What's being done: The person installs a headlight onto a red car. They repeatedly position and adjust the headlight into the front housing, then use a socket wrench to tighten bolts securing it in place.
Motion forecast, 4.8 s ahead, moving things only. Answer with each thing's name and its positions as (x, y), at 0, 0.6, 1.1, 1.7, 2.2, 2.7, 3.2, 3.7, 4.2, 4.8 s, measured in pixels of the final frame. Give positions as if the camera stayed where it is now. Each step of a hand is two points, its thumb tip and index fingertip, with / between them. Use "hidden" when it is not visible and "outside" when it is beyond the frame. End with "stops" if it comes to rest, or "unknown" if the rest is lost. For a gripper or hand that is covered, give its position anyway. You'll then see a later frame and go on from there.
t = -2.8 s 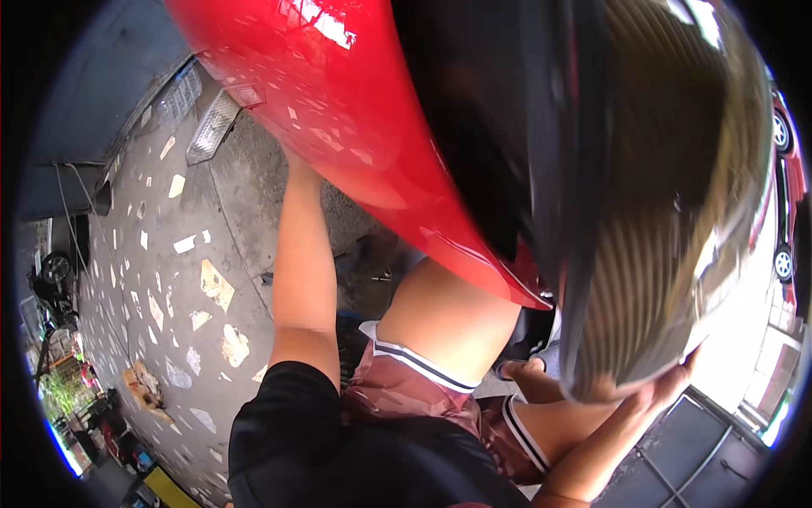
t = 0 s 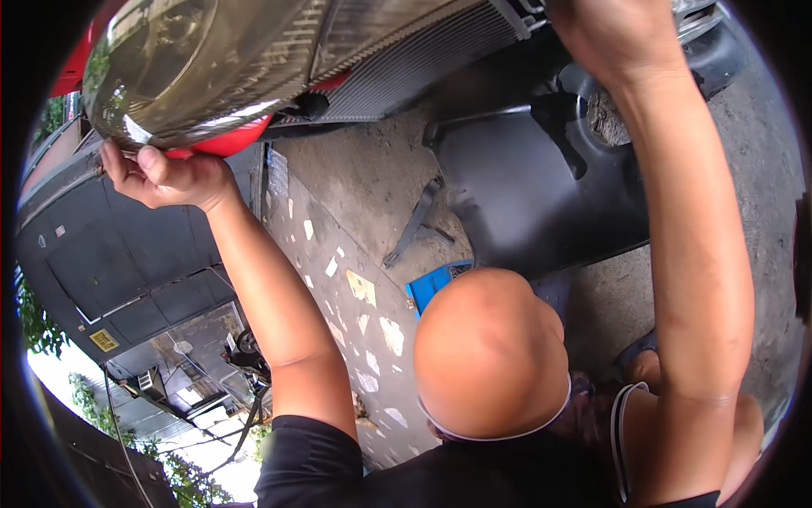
smoked car headlight assembly: (260, 53) outside outside outside outside outside (267, 28) (229, 99) (228, 48) outside
left hand: (140, 151)/(111, 143) (122, 48)/(99, 61) unknown

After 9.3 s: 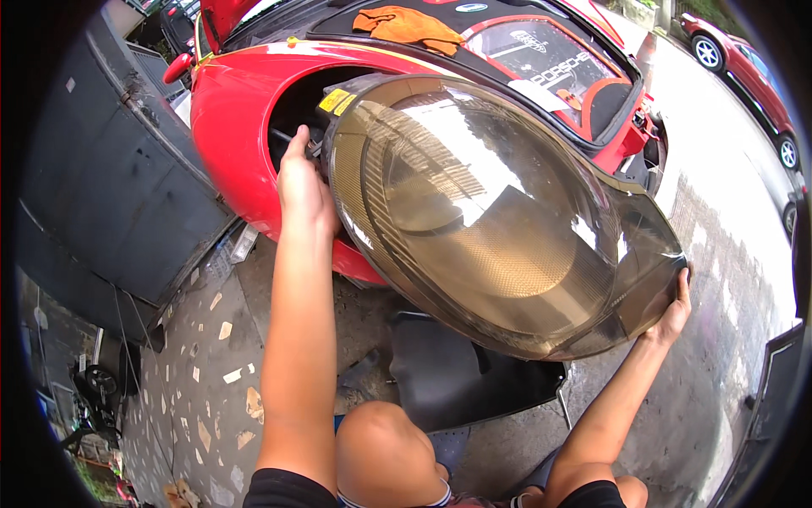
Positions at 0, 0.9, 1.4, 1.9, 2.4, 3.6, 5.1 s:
smoked car headlight assembly: (495, 218) (486, 210) (493, 211) (481, 229) (489, 224) (504, 208) (508, 221)
left hand: (307, 127)/(335, 129) (301, 71)/(301, 84) (338, 93)/(343, 107) (322, 120)/(319, 133) (323, 134)/(319, 143) (281, 163)/(292, 140) (428, 265)/(382, 223)
right hand: (684, 270)/(682, 257) (669, 271)/(667, 257) (677, 273)/(677, 258) (672, 277)/(671, 262) (674, 275)/(674, 260) (678, 266)/(673, 254) (674, 226)/(668, 220)

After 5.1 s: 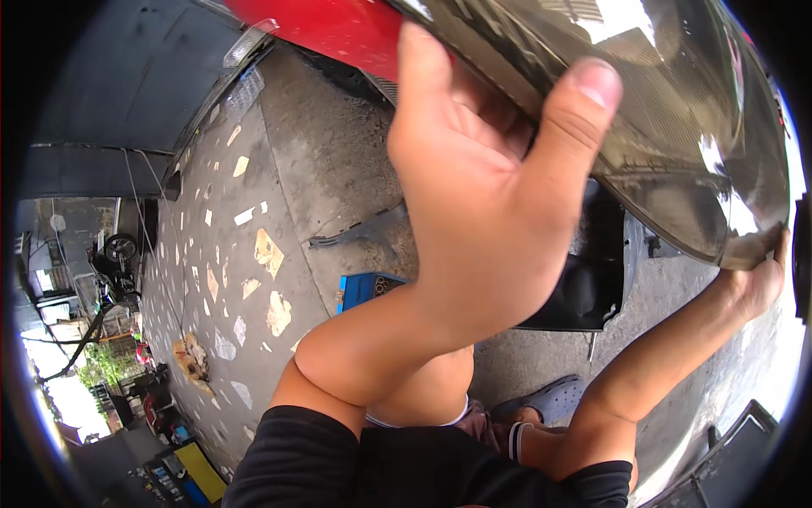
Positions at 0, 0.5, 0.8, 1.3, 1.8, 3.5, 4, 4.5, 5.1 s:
smoked car headlight assembly: (653, 102) (648, 82) (621, 56) outside outside outside (498, 9) (585, 77) outside
left hand: (626, 100)/outside (511, 74)/(405, 40) (558, 70)/(490, 41) (515, 59)/(446, 56) (524, 84)/(469, 71) outside outside outside unknown
right hand: (780, 236)/(777, 225) (782, 220)/(779, 211) (774, 213)/(770, 199) (769, 187)/(767, 176) (763, 205)/(762, 191) unknown

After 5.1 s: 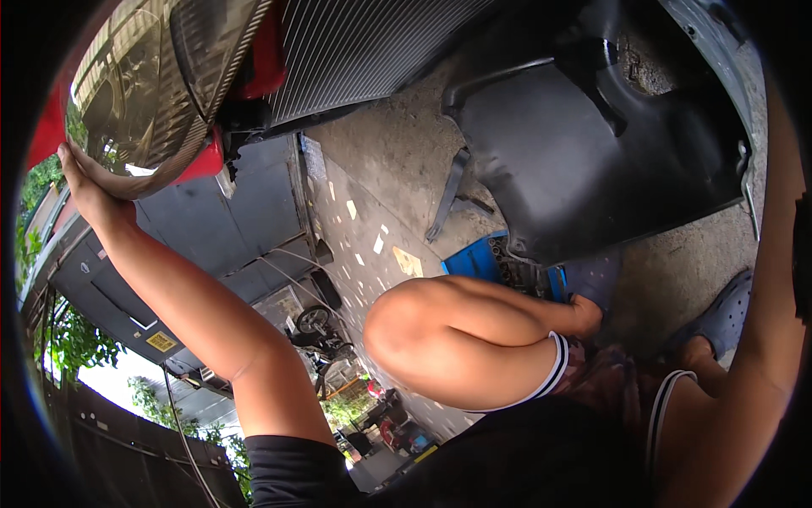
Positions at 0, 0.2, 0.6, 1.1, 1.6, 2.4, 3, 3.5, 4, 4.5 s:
smoked car headlight assembly: (159, 83) (170, 51) (161, 72) (160, 78) (169, 61) hidden hidden hidden hidden (171, 9)
left hand: (63, 144)/(83, 122) (71, 115)/(95, 98) (67, 113)/(90, 93) (65, 116)/(87, 96) (115, 222)/(158, 155) unknown
right hand: (274, 209)/(281, 206) (284, 177)/(295, 174) (304, 24)/(280, 41) (244, 48)/(221, 50) (242, 67)/(246, 57) (280, 39)/outside (268, 167)/(240, 130) (225, 92)/(218, 65) (269, 48)/(282, 14) unknown

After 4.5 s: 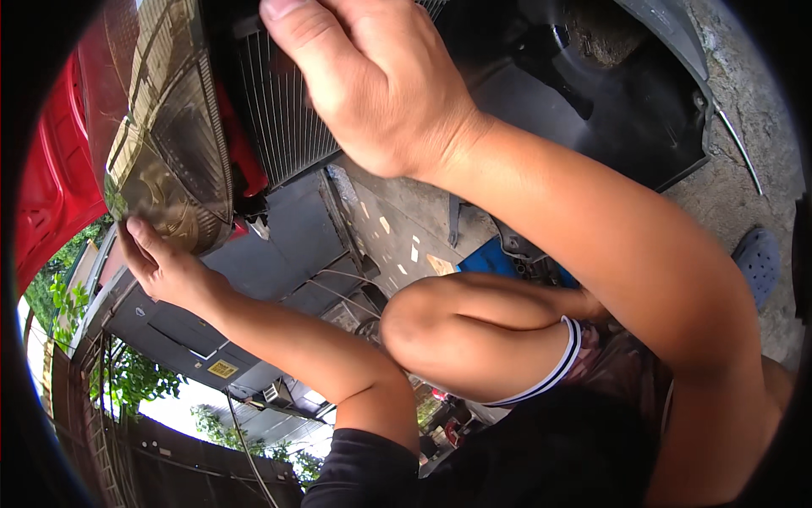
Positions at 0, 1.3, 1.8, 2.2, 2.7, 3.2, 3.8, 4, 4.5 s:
smoked car headlight assembly: (165, 133) (149, 161) (171, 176) (263, 181) (151, 99) (131, 128) (115, 95) (129, 112) (150, 102)
left hand: (121, 232)/(124, 218) (114, 232)/(133, 212) (125, 250)/(145, 229) (127, 236)/(143, 219) (140, 215)/(150, 219) (135, 204)/(139, 209) (126, 219)/(139, 217) (122, 228)/(138, 229) (128, 226)/(143, 227)
right hand: (262, 20)/(278, 38) (125, 111)/outside (109, 101)/outside unknown

